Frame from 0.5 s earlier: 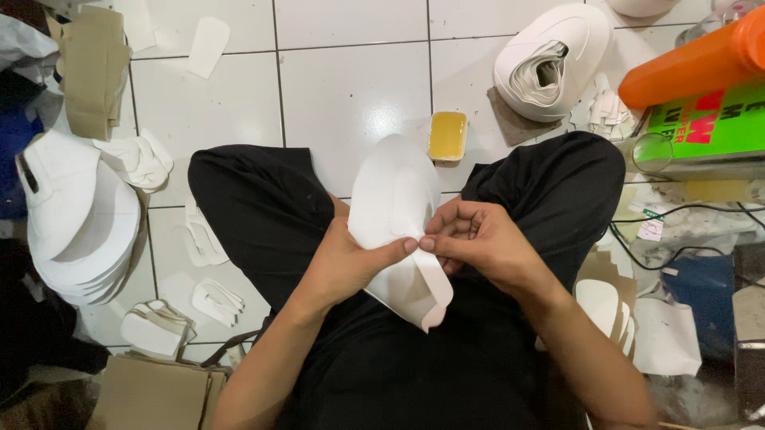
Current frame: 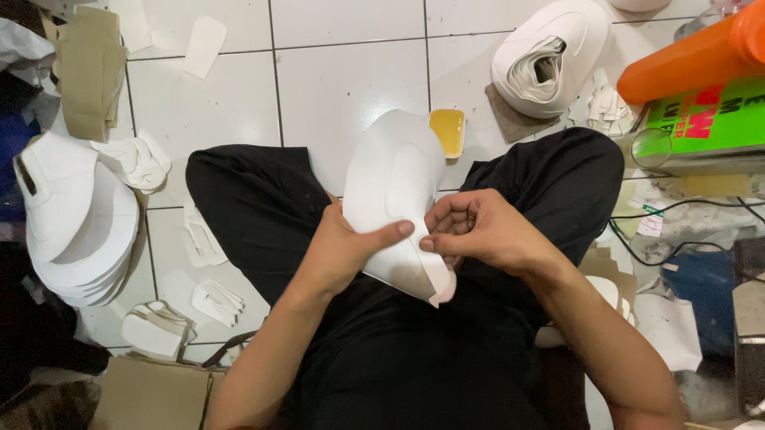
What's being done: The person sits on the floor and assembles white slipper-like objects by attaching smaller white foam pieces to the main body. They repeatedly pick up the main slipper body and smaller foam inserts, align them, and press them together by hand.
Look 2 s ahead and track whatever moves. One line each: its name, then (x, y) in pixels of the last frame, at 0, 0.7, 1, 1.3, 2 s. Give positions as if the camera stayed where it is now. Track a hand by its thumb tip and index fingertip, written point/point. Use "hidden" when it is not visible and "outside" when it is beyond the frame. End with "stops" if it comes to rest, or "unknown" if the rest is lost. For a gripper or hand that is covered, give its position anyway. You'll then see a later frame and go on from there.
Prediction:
white slipper upper: (393, 203) (383, 194) (381, 189) (373, 189) (386, 207)
left hand: (429, 233)/(404, 216) (411, 221)/(390, 222) (415, 217)/(395, 218) (409, 213)/(387, 224) (407, 223)/(405, 255)
right hand: (425, 255)/(426, 238) (425, 259)/(423, 245) (426, 256)/(424, 244) (418, 266)/(425, 264) (421, 239)/(422, 248)

